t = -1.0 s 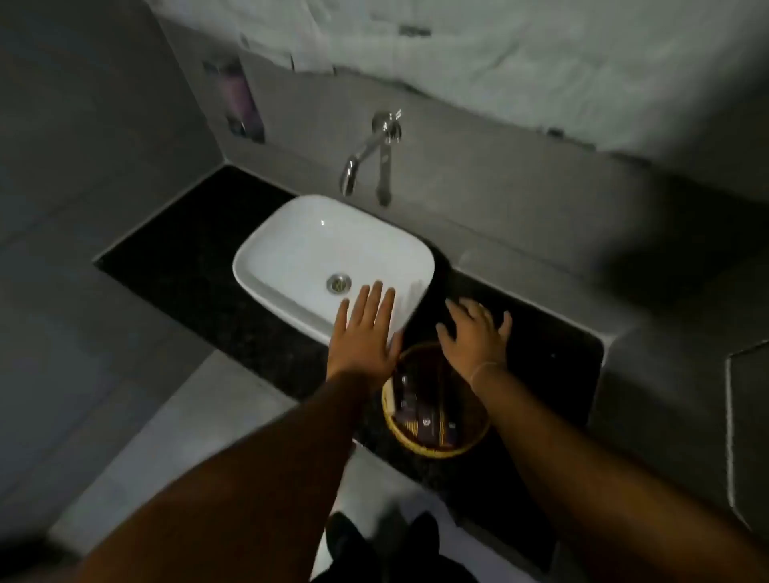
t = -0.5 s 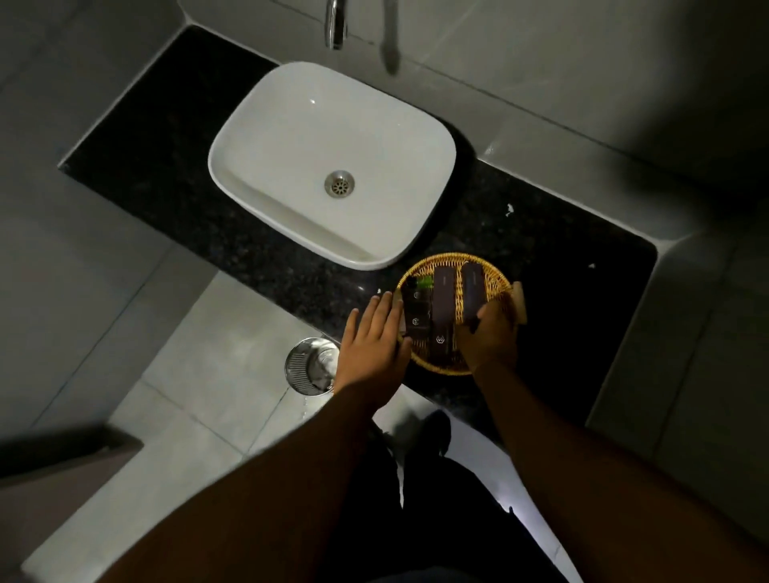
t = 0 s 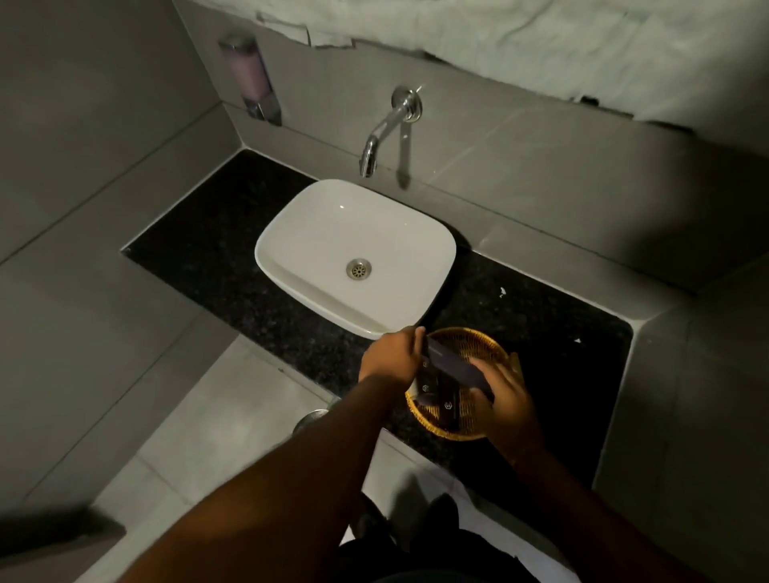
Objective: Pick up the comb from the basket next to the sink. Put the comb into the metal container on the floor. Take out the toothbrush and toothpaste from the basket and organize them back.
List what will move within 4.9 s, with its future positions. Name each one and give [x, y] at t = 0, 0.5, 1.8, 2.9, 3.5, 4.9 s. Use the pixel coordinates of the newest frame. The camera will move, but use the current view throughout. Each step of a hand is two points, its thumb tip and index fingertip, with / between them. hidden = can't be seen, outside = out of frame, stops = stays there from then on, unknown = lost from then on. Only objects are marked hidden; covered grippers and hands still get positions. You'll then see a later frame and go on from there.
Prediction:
long dark cardboard box: [457, 365] [454, 367] [450, 351] [420, 332] [268, 382] [276, 433]
small red toothpaste tube: hidden hidden hidden [440, 392] hidden [445, 411]
left hand: [422, 327]/[416, 345] [408, 327]/[416, 353] [458, 367]/[449, 348] [426, 276]/[423, 255] [249, 401]/[228, 400] [362, 372]/[374, 370]
right hand: [477, 386]/[474, 367] [469, 395]/[469, 363] [475, 320]/[456, 342] [438, 361]/[425, 386] [451, 375]/[454, 405] [451, 399]/[438, 425]

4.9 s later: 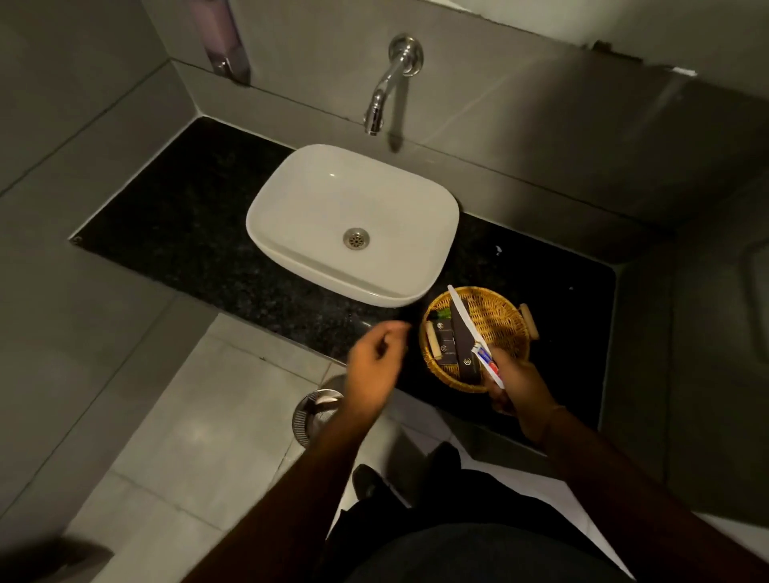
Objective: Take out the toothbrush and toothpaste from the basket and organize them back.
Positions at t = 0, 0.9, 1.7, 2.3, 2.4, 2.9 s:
white toothbrush: [473, 333] [529, 334] [498, 337] [491, 341] [491, 342] [506, 348]
small red toothpaste tube: [487, 361] [474, 326] [444, 333] [440, 333] [444, 331] [457, 319]
left hand: [402, 334]/[413, 331] [483, 324]/[472, 337] [445, 336]/[440, 346] [440, 336]/[434, 346] [445, 334]/[438, 343] [455, 323]/[450, 330]
right hand: [491, 349]/[481, 375] [525, 333]/[528, 332] [486, 322]/[488, 321] [478, 326]/[481, 323] [479, 324]/[481, 324] [479, 299]/[466, 317]

